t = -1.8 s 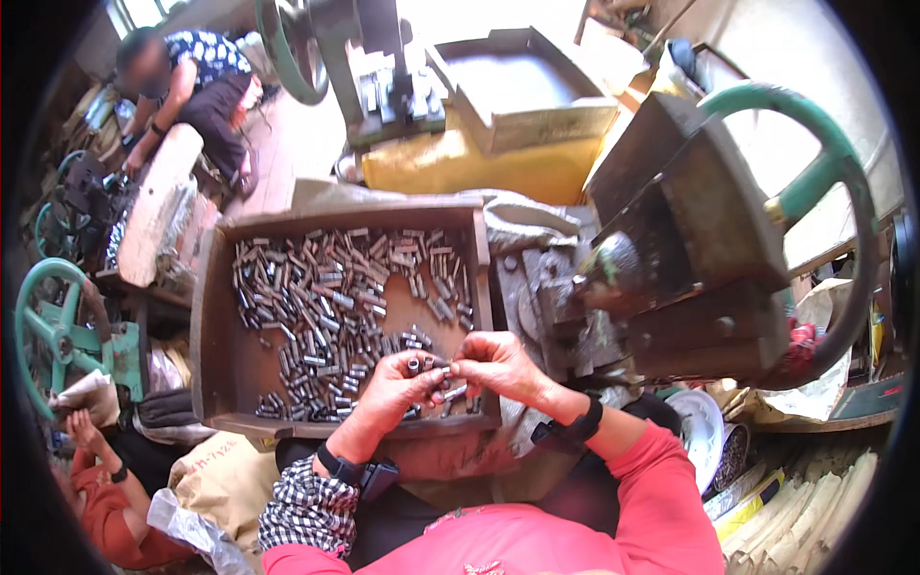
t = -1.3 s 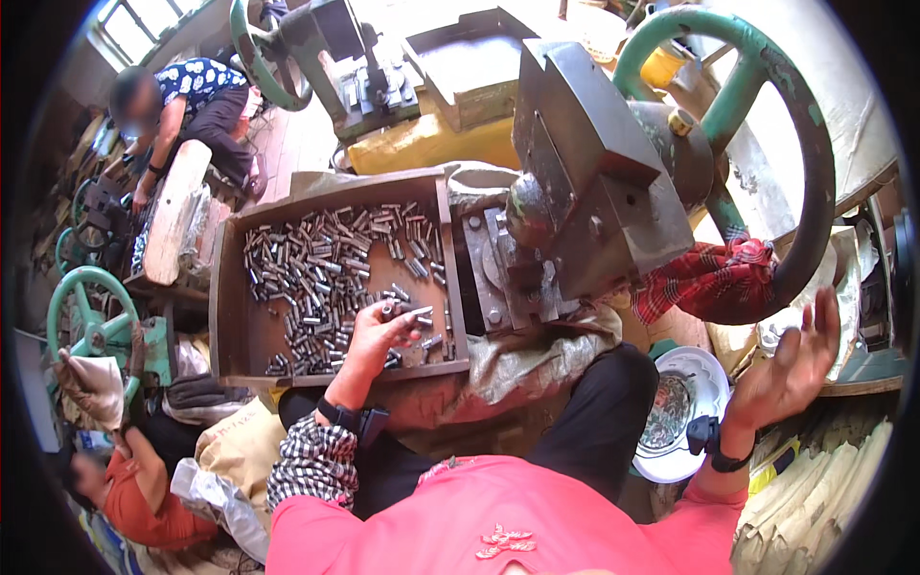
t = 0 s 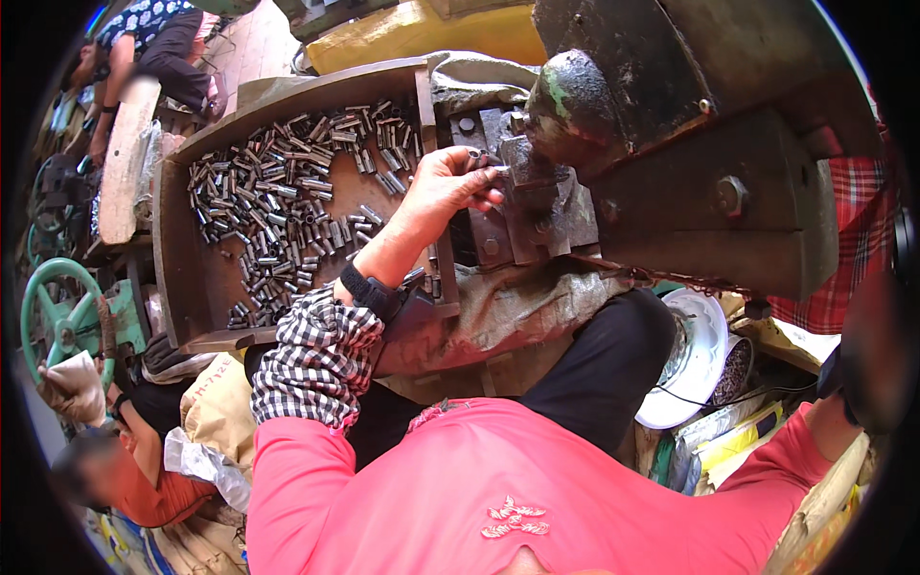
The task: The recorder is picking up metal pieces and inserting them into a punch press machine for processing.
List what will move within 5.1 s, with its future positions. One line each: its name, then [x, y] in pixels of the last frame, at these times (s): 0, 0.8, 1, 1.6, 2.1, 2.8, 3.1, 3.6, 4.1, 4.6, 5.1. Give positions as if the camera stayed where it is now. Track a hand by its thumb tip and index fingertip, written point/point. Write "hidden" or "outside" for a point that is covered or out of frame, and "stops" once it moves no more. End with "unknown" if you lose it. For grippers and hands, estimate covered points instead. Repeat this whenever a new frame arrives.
green press handwheel with red plaid cloth: [854, 223] [883, 248] [884, 246] [880, 281] hidden hidden hidden [857, 266] [536, 318] [536, 318] hidden
small steel tube piece: [476, 161] [467, 176] [481, 180] [473, 173] [469, 181] [483, 178] [490, 175] hidden hidden hidden hidden
left hand: [476, 179]/[479, 177] [471, 189]/[475, 178] [471, 185]/[484, 172] [488, 179]/[487, 173] [465, 185]/[477, 172] [471, 179]/[480, 175] [489, 179]/[492, 172] [394, 222]/[395, 204] [374, 267]/[368, 254] [371, 258]/[370, 250] [376, 258]/[384, 246]
right hand: [885, 293]/[884, 271] [884, 338]/[892, 304] [880, 369]/[887, 348] [779, 325]/[797, 306] [860, 409]/[868, 398] unknown

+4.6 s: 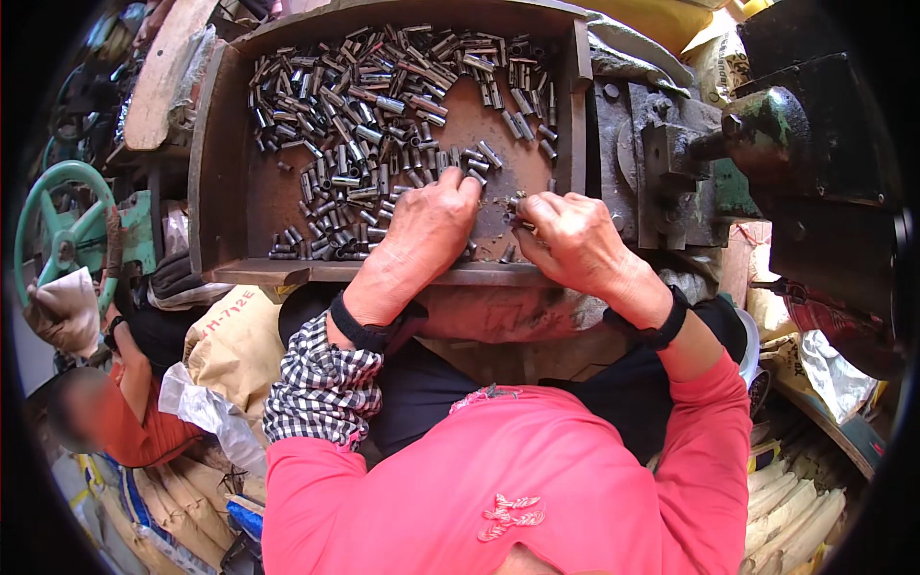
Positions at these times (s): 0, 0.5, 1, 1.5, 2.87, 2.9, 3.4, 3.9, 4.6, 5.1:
small steel tube piece: [517, 220] [520, 208] [525, 203] [521, 205] hidden hidden hidden [469, 178] [478, 193] [494, 204]
small steel tube piece: hidden hidden hidden hidden hidden hidden [522, 96] [518, 207] [519, 206] [527, 222]
left hand: [467, 204]/[469, 194] [494, 206]/[498, 193] [495, 196]/[507, 193] [499, 199]/[511, 197] [464, 201]/[453, 188] [463, 201]/[452, 189] [473, 196]/[466, 183] [480, 191]/[490, 184] [497, 206]/[506, 195] [518, 224]/[523, 211]
right hand: [526, 230]/[533, 223] [540, 207]/[535, 206] [547, 191]/[541, 200] [547, 200]/[541, 205] [532, 161]/[528, 153] [531, 160]/[526, 151] [532, 122]/[531, 115] [532, 204]/[525, 202] [542, 198]/[535, 200] [541, 223]/[543, 216]

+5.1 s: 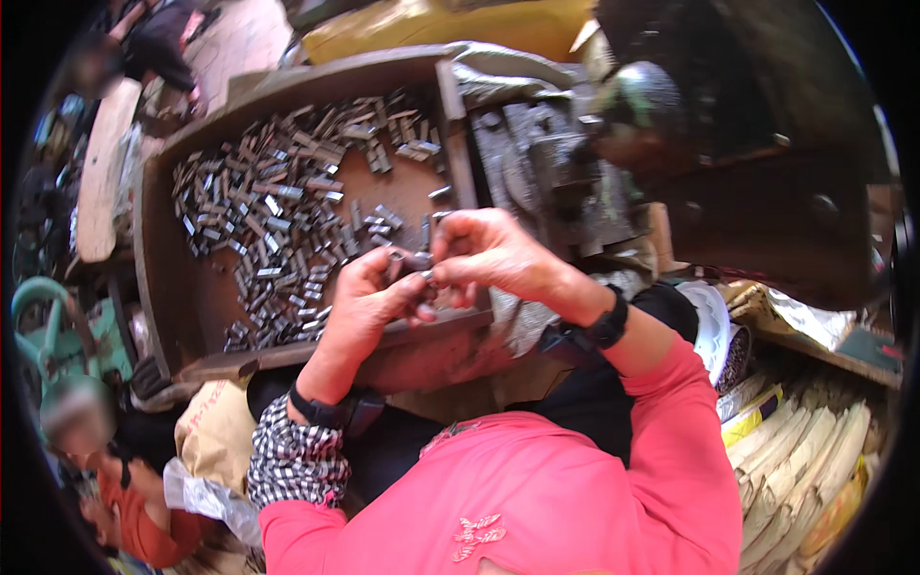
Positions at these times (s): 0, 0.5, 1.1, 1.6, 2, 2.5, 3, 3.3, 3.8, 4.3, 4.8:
green press handwheel with red plaid cloth: hidden [861, 197] [844, 196] [851, 206] [856, 213] [862, 222] [860, 224] [871, 232] [868, 245] [815, 283] [815, 283]
small steel tube piece: [394, 266] [469, 194] [476, 155] [494, 162] [516, 160] [501, 168] [516, 171] [528, 170] [524, 173] hidden hidden
small steel tube piece: [427, 275] [504, 197] [504, 159] [525, 172] [537, 166] [521, 172] hidden hidden hidden hidden hidden
left hand: [420, 279]/[424, 264] [483, 198]/[483, 193] [493, 160]/[489, 162] [506, 169]/[500, 173] [523, 174]/[517, 167] [523, 174]/[513, 167] [508, 172]/[514, 159] [521, 176]/[522, 171] [525, 172]/[517, 166] [376, 263]/[375, 248] [377, 256]/[383, 247]
right hand: [438, 273]/[441, 266] [845, 355]/[864, 334] [840, 274]/[847, 245] unknown

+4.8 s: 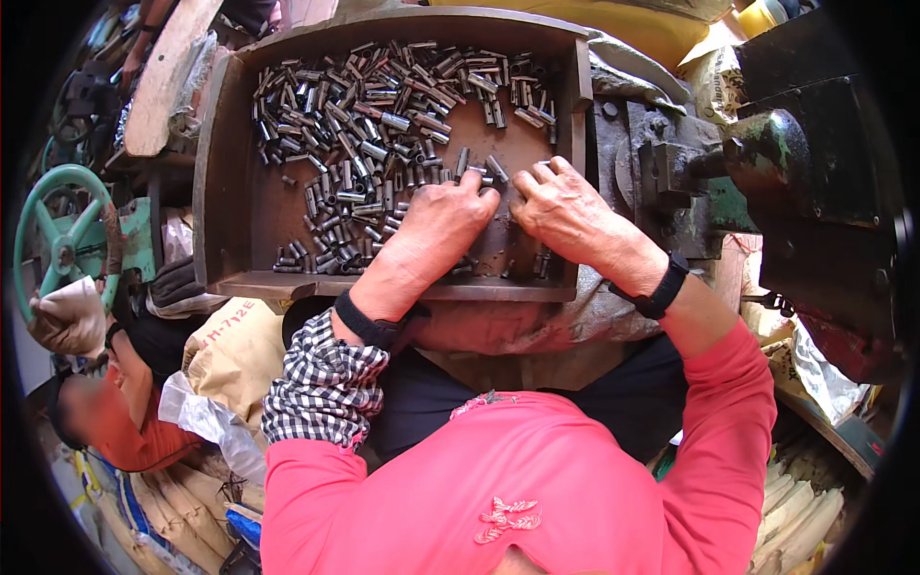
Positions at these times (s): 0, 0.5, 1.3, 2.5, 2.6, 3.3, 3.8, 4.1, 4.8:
small steel tube piece: hidden [542, 205] [537, 205] [542, 215] [544, 224] [424, 184] [446, 189] [461, 193] [488, 200]
small steel tube piece: hidden hidden hidden hidden hidden hidden [522, 183] [525, 214] [537, 202]
left hand: [469, 207]/[478, 200] [484, 204]/[488, 201] [498, 197]/[510, 192] [522, 216]/[530, 212] [530, 230]/[536, 222] [412, 178]/[432, 177] [449, 201]/[447, 178] [471, 189]/[479, 174] [506, 210]/[497, 198]
right hand: [537, 213]/[532, 205] [544, 217]/[539, 185] [553, 204]/[548, 196] [557, 218]/[552, 204] [558, 225]/[550, 211] [511, 115]/[516, 110] [527, 188]/[543, 175] [535, 226]/[536, 205] [539, 217]/[540, 211]

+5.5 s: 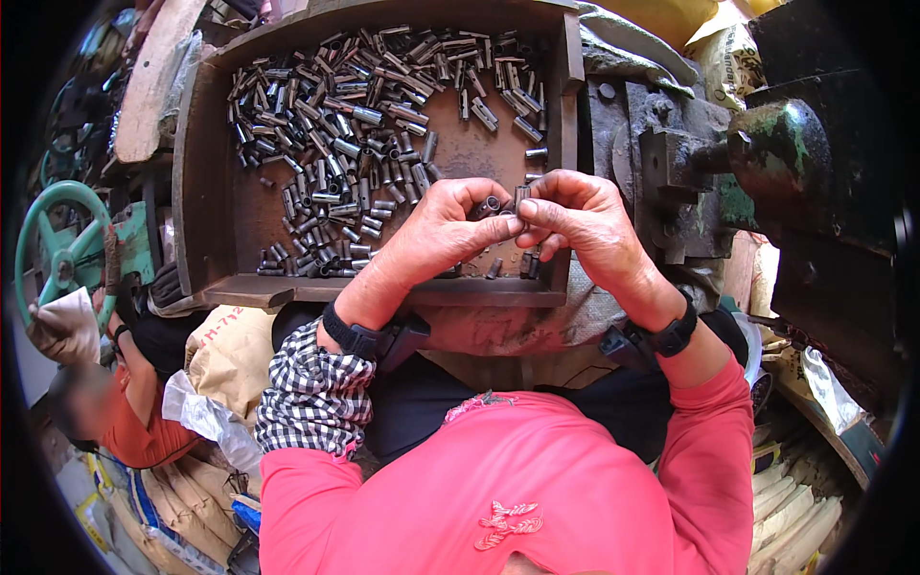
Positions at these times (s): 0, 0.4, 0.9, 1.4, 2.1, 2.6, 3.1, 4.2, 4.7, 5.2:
small steel tube piece: [487, 207] [478, 191] [468, 183] [467, 185] [473, 190] [494, 236] [477, 211] [584, 126] [600, 142] [623, 141]
small steel tube piece: [522, 200] [535, 181] [518, 206] [521, 201] [524, 205] [528, 245] [512, 232] [615, 133] [628, 159] [643, 154]
left hand: [520, 222]/[513, 219] [505, 208]/[505, 203] [486, 194]/[496, 187] [489, 197]/[500, 188] [494, 201]/[505, 191] [513, 254]/[513, 236] [498, 227]/[495, 218] [603, 136]/[597, 129] [610, 153]/[608, 147] [642, 156]/[633, 144]
right hand: [532, 200]/[526, 201] [545, 195]/[545, 186] [539, 204]/[528, 202] [547, 196]/[540, 200] [550, 195]/[543, 199] [543, 228]/[549, 227] [531, 227]/[528, 228] [852, 346]/[877, 342] unknown

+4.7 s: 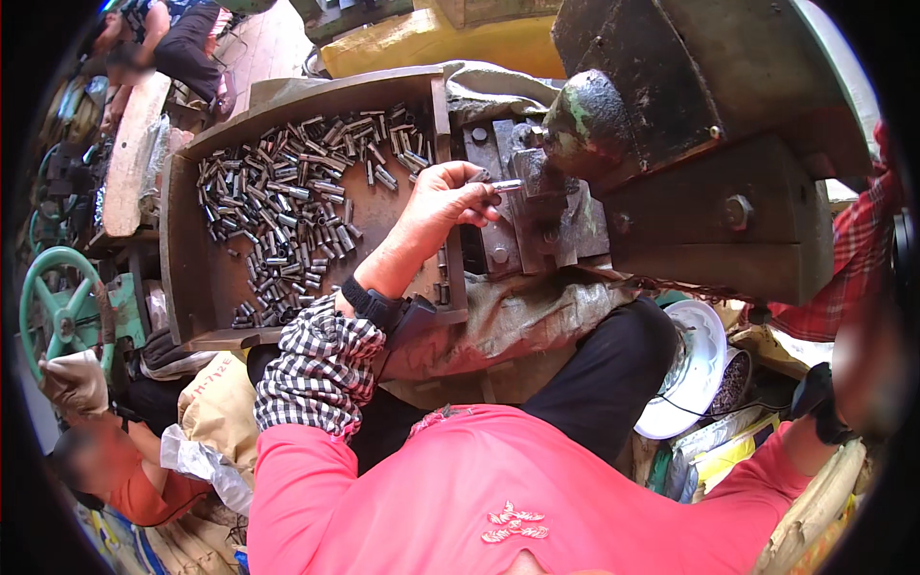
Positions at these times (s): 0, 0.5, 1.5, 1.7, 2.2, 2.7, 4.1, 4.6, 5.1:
green press handwheel with red plaid cloth: [838, 223] [840, 236] [869, 254] [870, 257] [859, 259] [781, 313] hidden hidden hidden
small steel tube piece: [479, 178] [495, 172] [507, 184] [512, 183] [501, 185] hidden hidden hidden hidden
left hand: [487, 185]/[488, 180] [512, 180]/[508, 172] [494, 184]/[503, 178] [506, 186]/[507, 182] [502, 185]/[499, 175] [398, 261]/[401, 242] [397, 236]/[406, 230] [398, 237]/[410, 232] [402, 246]/[419, 234]

